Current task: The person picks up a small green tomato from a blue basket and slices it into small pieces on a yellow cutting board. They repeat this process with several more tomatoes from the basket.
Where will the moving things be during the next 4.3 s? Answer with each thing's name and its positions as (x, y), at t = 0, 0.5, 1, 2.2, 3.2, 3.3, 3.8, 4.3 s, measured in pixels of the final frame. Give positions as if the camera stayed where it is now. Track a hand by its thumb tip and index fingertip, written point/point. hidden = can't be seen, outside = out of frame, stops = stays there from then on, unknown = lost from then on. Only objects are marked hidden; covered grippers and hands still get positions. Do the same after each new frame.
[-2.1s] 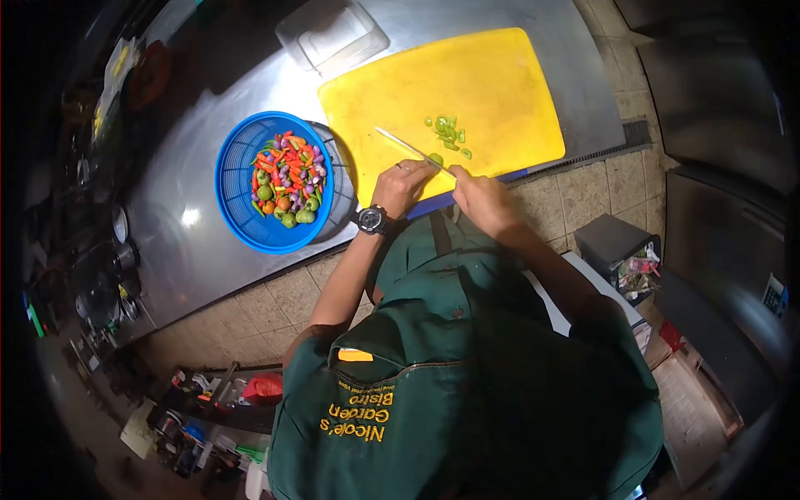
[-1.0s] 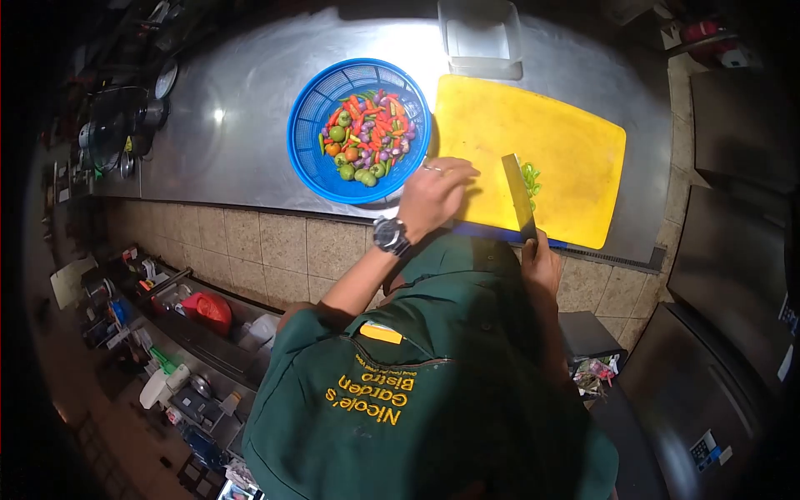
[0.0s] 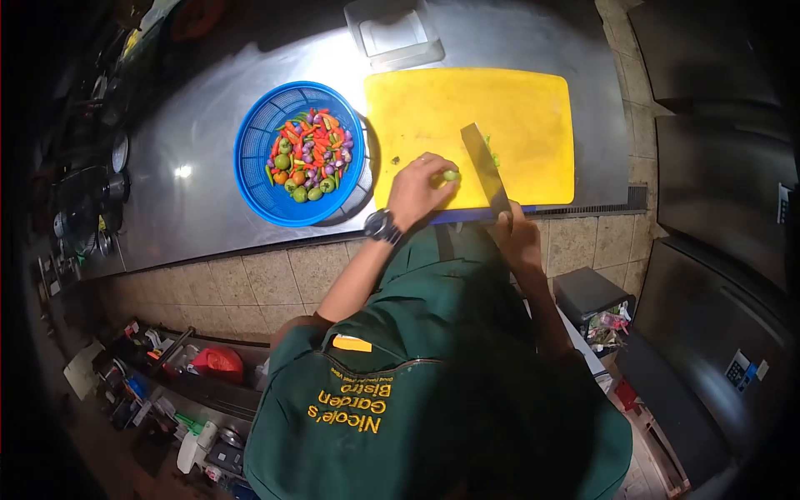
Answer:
kitchen knife: (488, 175) (471, 180) (463, 174) (469, 178) (449, 164) (451, 169) (445, 165) (449, 147)
right hand: (502, 213)/(504, 203) (489, 226)/(491, 212) (480, 219)/(485, 207) (485, 221)/(490, 207) (472, 204)/(475, 190) (474, 211)/(475, 197) (465, 209)/(469, 192) (467, 192)/(471, 178)

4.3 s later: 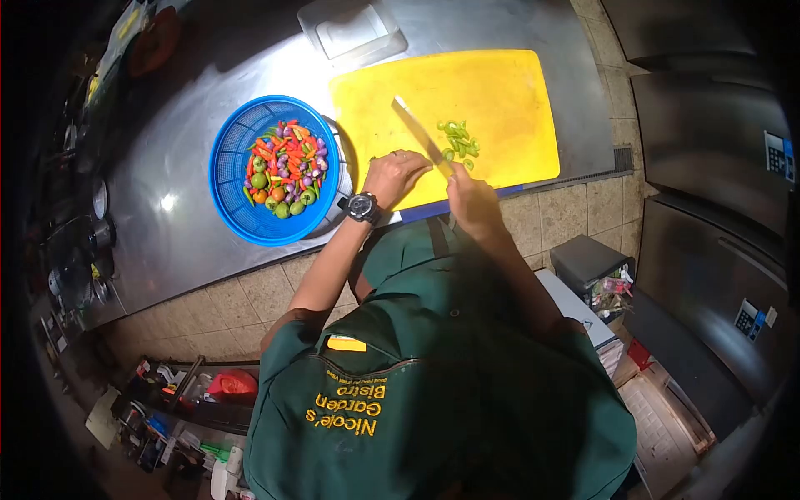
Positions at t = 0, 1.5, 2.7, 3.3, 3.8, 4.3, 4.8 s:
kitchen knife: (425, 139) (445, 164) (431, 166) (423, 155) (431, 168) (430, 136) (461, 161)
small green tomato: (429, 165) (435, 174) (438, 179) (435, 175) (434, 175) hidden hidden
left hand: (425, 169)/(425, 166) (435, 180)/(428, 168) (434, 183)/(431, 180) stops
right hand: (450, 182)/(452, 166) (468, 201)/(470, 189) (457, 206)/(460, 187) (449, 198)/(453, 184) (456, 212)/(460, 197) (451, 176)/(455, 160) (477, 202)/(481, 191)

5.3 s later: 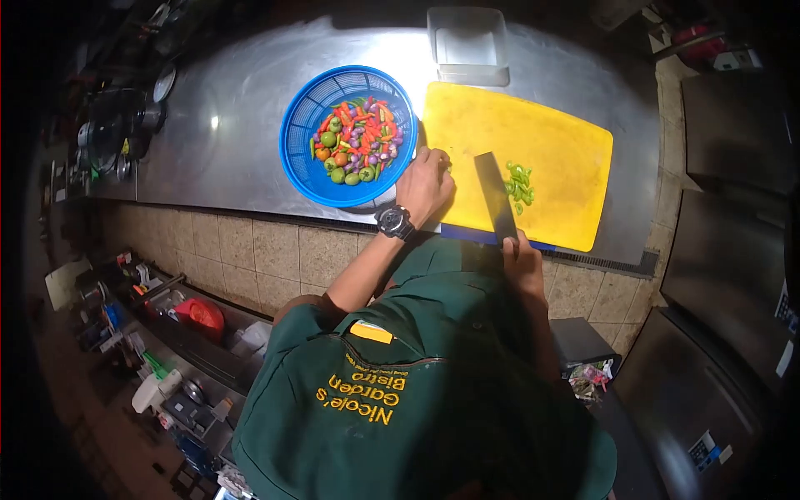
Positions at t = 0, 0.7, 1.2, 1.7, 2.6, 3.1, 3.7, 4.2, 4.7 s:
kitchen knife: (496, 200) (532, 188) (534, 203) (516, 203) (520, 206) (512, 210) (501, 183) (569, 208) (551, 210)
small green tomato: (366, 174) (361, 172) (489, 183) (499, 195) (506, 201) (503, 198) (499, 198) (495, 200) (492, 202)
left hand: (446, 173)/(442, 162) (372, 180)/(368, 166) (489, 191)/(496, 172) (501, 202)/(498, 185) (503, 206)/(496, 198) (498, 203)/(495, 195) (496, 204)/(491, 196) (520, 207)/(520, 194) (468, 175)/(461, 169)
right hand: (507, 239)/(512, 231) (535, 230)/(538, 219) (537, 244)/(539, 236) (524, 245)/(525, 235) (534, 255)/(537, 239) (531, 257)/(533, 238) (518, 225)/(519, 212) (562, 245)/(560, 246) (546, 248)/(550, 241)

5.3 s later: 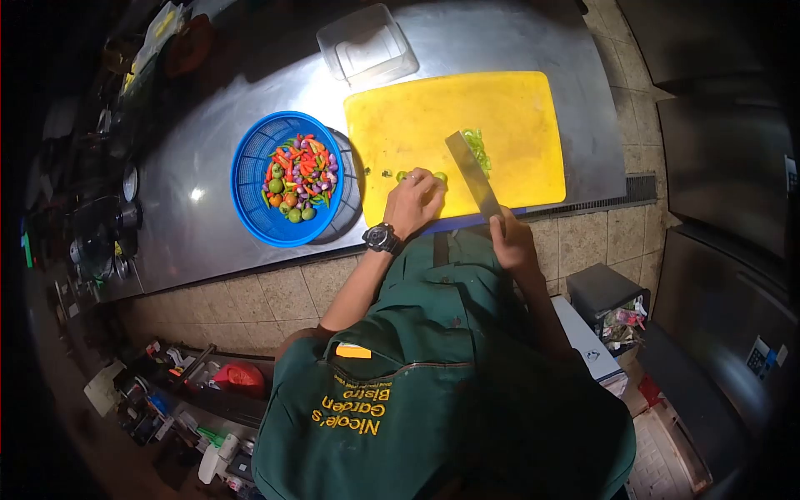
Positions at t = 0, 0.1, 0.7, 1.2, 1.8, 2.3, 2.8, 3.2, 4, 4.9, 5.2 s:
kitchen knife: (476, 179) (475, 183) (461, 181) (460, 188) (450, 178) (444, 172) (449, 184) (441, 173) (445, 177) (461, 191) (479, 169)
left hand: (440, 190)/(438, 183) (440, 196)/(437, 189) (452, 191)/(450, 186) (451, 192)/(452, 188) (449, 193)/(450, 188) (448, 192)/(450, 187) (447, 193)/(447, 190) (443, 193)/(446, 189) (439, 193)/(444, 188) (391, 188)/(396, 183) (296, 190)/(289, 179)
right hand: (492, 218)/(496, 207) (491, 222)/(495, 209) (486, 224)/(488, 209) (488, 230)/(489, 211) (479, 220)/(479, 205) (473, 215)/(473, 199) (475, 223)/(476, 205) (468, 210)/(470, 198) (469, 214)/(471, 206) (489, 220)/(493, 212) (496, 197)/(501, 188)

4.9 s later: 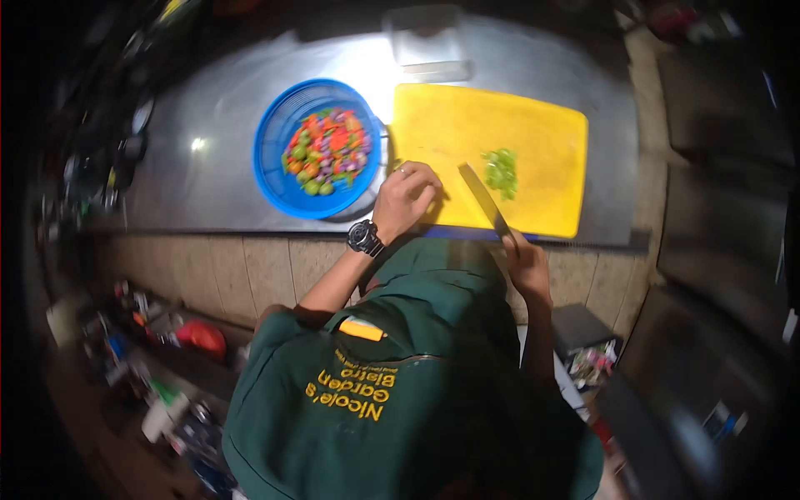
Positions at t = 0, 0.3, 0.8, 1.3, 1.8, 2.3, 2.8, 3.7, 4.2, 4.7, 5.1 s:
kitchen knife: (486, 205) (508, 189) (451, 199) (485, 197) (487, 199) (473, 192) (478, 192) (479, 191) (473, 186) (485, 180) (526, 197)
small green tomato: (311, 187) (312, 186) (312, 183) (389, 167) (458, 186) (464, 193) (469, 193) (472, 192) (471, 195) (464, 197) (464, 196)
left hand: (427, 185)/(433, 182) (326, 162)/(322, 149) (315, 188)/(309, 172) (387, 174)/(388, 155) (462, 195)/(453, 177) (466, 200)/(458, 191) (469, 200)/(463, 189) (468, 197)/(466, 190) (469, 199)/(465, 191) (464, 201)/(464, 187) (462, 203)/(461, 187)
right hand: (506, 239)/(510, 232) (519, 218)/(523, 211) (478, 227)/(481, 217) (498, 231)/(503, 225) (494, 238)/(497, 233) (485, 240)/(490, 230) (489, 241)/(493, 229) (487, 238)/(492, 224) (484, 228)/(489, 216) (491, 218)/(492, 210) (522, 234)/(522, 241)

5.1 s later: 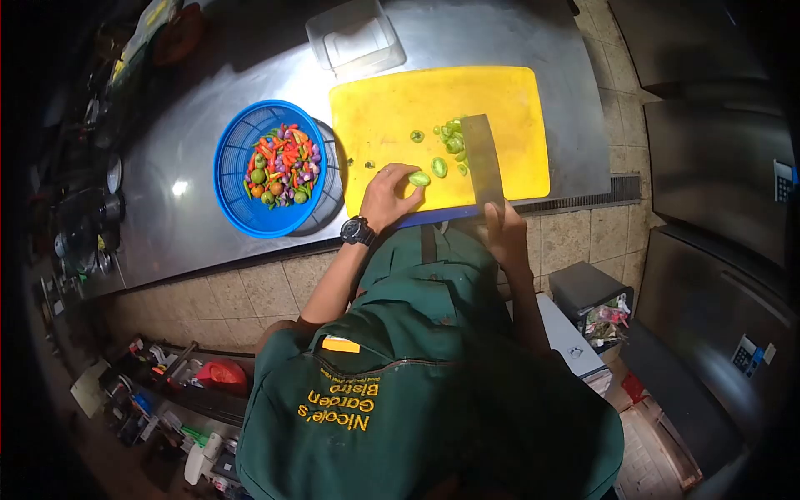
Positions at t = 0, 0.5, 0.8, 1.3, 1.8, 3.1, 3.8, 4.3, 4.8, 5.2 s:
kitchen knife: (484, 165) (483, 177) (485, 184) (464, 185) (445, 168) (442, 175) (467, 152) (459, 181) (441, 181) (438, 176)
small green tomato: (420, 179) (405, 167) (399, 165) stops
green tomato stem-end piece: (416, 136) (416, 136) (416, 136) (416, 136) (416, 136) (416, 136) (425, 146) (400, 146) (375, 146) (375, 146)
left hand: (419, 187)/(415, 171) (405, 161)/(397, 156) (451, 175)/(448, 162) (439, 184)/(429, 170) (441, 185)/(437, 180) (436, 186)/(439, 180) (430, 154)/(431, 145) (393, 145)/(392, 142) (433, 191)/(435, 185) (434, 190)/(436, 186)
right hand: (487, 204)/(491, 211) (493, 216)/(493, 209) (500, 220)/(499, 211) (491, 226)/(490, 207) (471, 212)/(470, 196) (464, 219)/(465, 201) (470, 205)/(477, 185) (474, 226)/(481, 215) (467, 227)/(469, 209) (460, 220)/(460, 202)

